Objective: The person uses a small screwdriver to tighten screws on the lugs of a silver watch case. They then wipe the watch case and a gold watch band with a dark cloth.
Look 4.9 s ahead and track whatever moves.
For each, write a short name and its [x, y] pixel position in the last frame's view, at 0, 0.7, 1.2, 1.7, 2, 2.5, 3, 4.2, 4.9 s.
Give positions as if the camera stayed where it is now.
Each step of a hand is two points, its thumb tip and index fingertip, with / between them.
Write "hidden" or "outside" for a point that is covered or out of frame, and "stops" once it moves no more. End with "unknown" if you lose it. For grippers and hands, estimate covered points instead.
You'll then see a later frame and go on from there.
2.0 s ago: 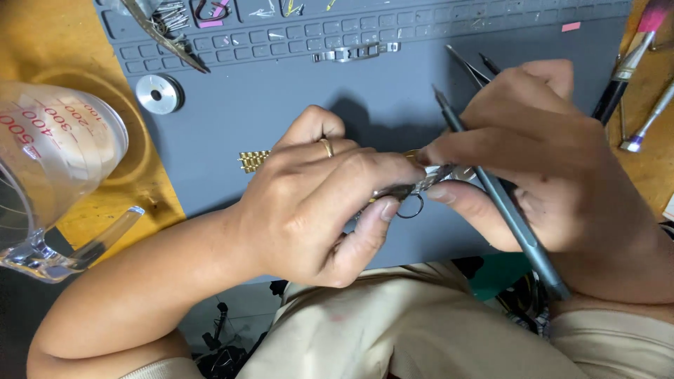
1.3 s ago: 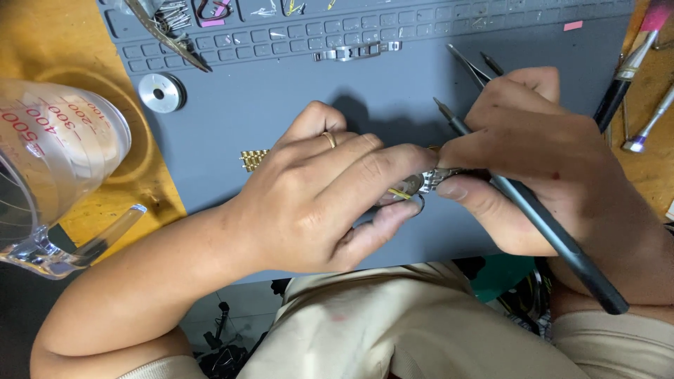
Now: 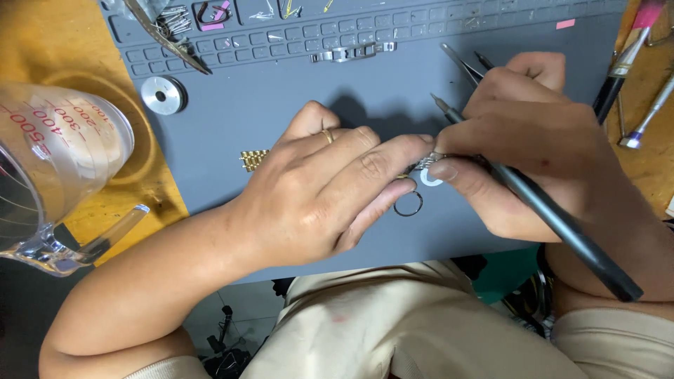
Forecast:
dark grey pen-style screwdriver: [535, 197] [519, 187] [509, 212] [518, 242] [525, 257] [549, 292] [577, 336] [571, 122] [516, 102]
silver watch with metal bracelet: [413, 168] [416, 166] [423, 162] [427, 164] [423, 163] [406, 168] [413, 197] [310, 152] [300, 137]
silver folding watch clasp: [354, 52] [354, 52] [354, 52] [354, 52] [354, 52] [354, 52] [354, 52] [354, 52] [314, 76]
left hand: [414, 179]/[419, 140] [416, 186]/[425, 142] [412, 175]/[424, 133] [418, 181]/[433, 142] [410, 174]/[429, 144] [394, 186]/[378, 172] [398, 218]/[372, 196] [280, 182]/[284, 160] [268, 159]/[268, 130]
right hand: [428, 156]/[447, 157] [428, 141]/[450, 140] [430, 149]/[449, 158] [420, 156]/[442, 148] [430, 149]/[446, 150] [432, 170]/[449, 172] [434, 198]/[449, 195] [609, 88]/[578, 67] [349, 70]/[351, 45]

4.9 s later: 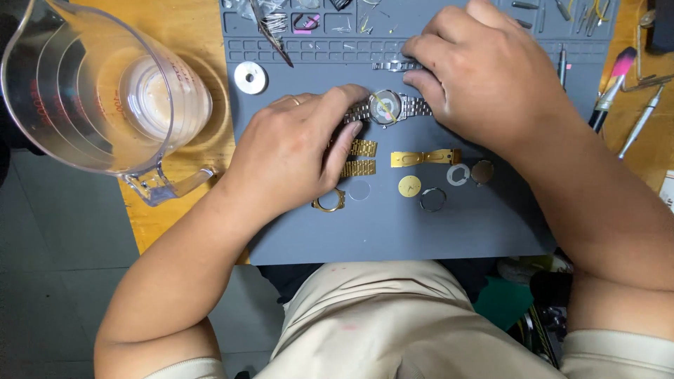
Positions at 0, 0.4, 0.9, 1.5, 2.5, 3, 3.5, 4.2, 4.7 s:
silver folding watch clasp: [398, 65] [422, 71] [428, 104] [415, 107] [421, 118] [419, 114] [439, 100] [428, 101] [409, 126]
left hand: [354, 123]/[361, 98] [368, 118]/[372, 89] [389, 117]/[397, 89] [395, 123]/[405, 97] [387, 110]/[394, 103] [369, 127]/[379, 86] [377, 120]/[380, 88] [378, 122]/[380, 92] [401, 140]/[402, 105]
right hand: [409, 75]/[415, 56] [421, 80]/[430, 73] [441, 111]/[422, 98] [429, 111]/[415, 118] [425, 110]/[417, 114] [421, 110]/[418, 108] [457, 90]/[431, 73] [439, 95]/[432, 73] [425, 124]/[426, 99]

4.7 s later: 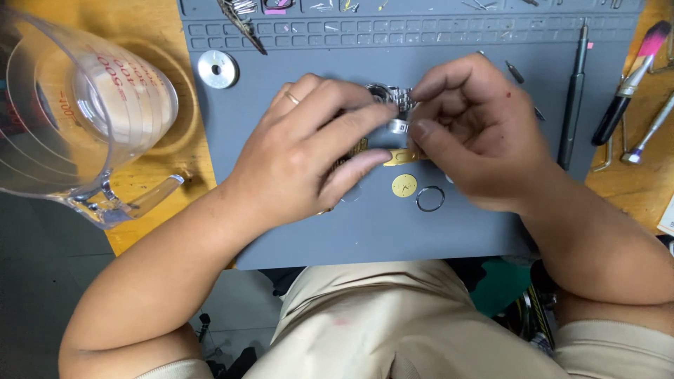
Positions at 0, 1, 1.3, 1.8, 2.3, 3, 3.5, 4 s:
silver folding watch clasp: [400, 126] [401, 174] [416, 131] [417, 123] [457, 94] [437, 128] [420, 141] [594, 262]
dark navy cloth: hidden hidden hidden hidden outside outside outside [578, 156]
left hand: [388, 150]/[389, 109] [390, 174]/[402, 174] [374, 148]/[364, 85] [339, 120]/[354, 96] [371, 123]/[381, 93] [432, 139]/[431, 162] [415, 167]/[421, 174] [589, 300]/[621, 253]
right hand: [418, 125]/[420, 97] [404, 181]/[395, 166] [421, 133]/[416, 127] [422, 124]/[420, 120] [457, 94]/[454, 90] unknown

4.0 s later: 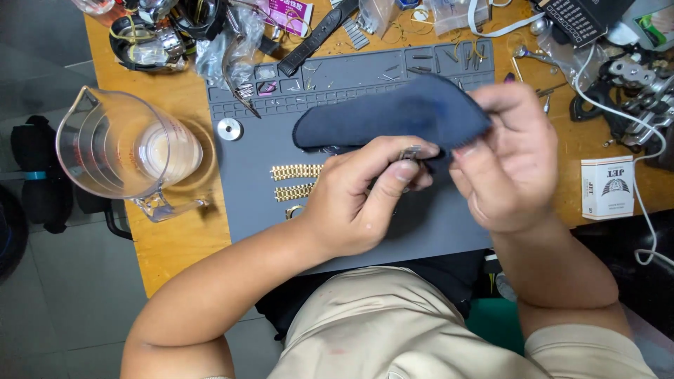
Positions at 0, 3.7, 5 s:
dark navy cloth: [405, 116] [397, 127] [384, 153]
right hand: [461, 137]/[469, 109] [404, 121]/[394, 110] [374, 151]/[372, 154]

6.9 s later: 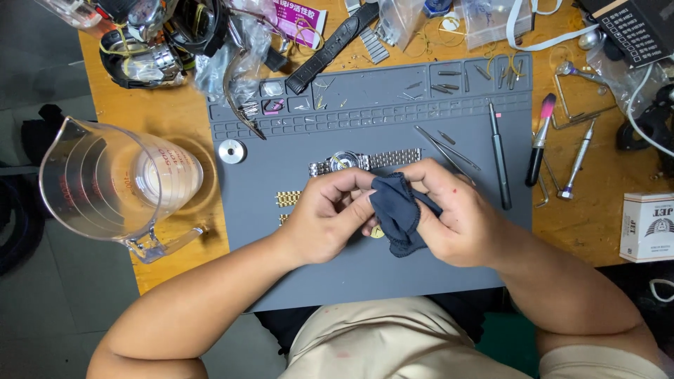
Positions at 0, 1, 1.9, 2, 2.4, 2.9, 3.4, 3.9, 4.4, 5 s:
dark navy cloth: [400, 211] [390, 205] [380, 209] [380, 211] [379, 215] [381, 214] [374, 200] [404, 190] [421, 204] [413, 190]
left hand: [376, 196]/[384, 198] [374, 203]/[375, 192] [368, 200]/[369, 199] [368, 199]/[369, 200] [361, 197]/[376, 205] [359, 198]/[371, 204] [355, 189]/[352, 216] [385, 197]/[395, 215] [400, 191]/[405, 216] [389, 179]/[390, 205]
right hand: [402, 200]/[392, 184] [398, 202]/[402, 202] [399, 200]/[397, 197] [396, 205]/[401, 202] [397, 202]/[397, 204] [395, 203]/[394, 201] [397, 219]/[412, 157] [421, 213]/[442, 179] [472, 173]/[496, 152] [469, 166]/[498, 152]

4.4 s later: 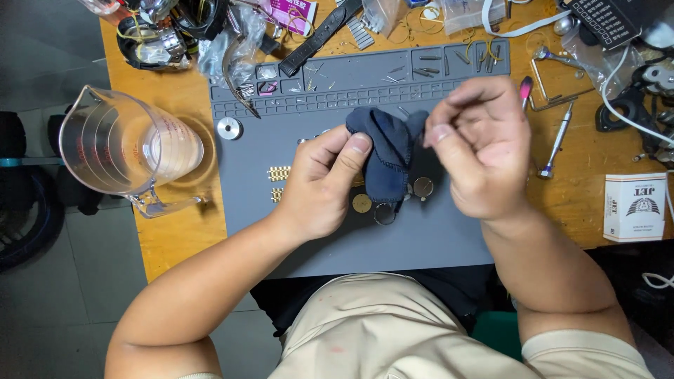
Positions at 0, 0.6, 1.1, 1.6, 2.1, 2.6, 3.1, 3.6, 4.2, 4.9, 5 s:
silver folding watch clasp: hidden hidden hidden hidden hidden hidden hidden [612, 20] [404, 101] [370, 132] [366, 136]
dark navy cloth: [385, 153] [379, 141] [382, 138] [401, 137] [408, 96] [469, 52] [516, 52] hidden hidden hidden hidden
left hand: [364, 138]/[373, 167] [355, 129]/[360, 158] [364, 128]/[360, 160] [367, 127]/[365, 157] [374, 124]/[377, 152] [435, 64]/[448, 85] [492, 25]/[486, 61] outside/[516, 10] [340, 106]/[349, 89] [306, 141]/[304, 125] [308, 141]/[308, 123]
right hand: [434, 129]/[452, 106] [431, 121]/[453, 105] [419, 132]/[436, 94] [434, 111]/[456, 93] [409, 133]/[424, 124] [488, 92]/[482, 76] [494, 65]/[547, 22] [643, 14]/[651, 16] [416, 114]/[405, 83] [373, 138]/[375, 128] [371, 141]/[370, 131]

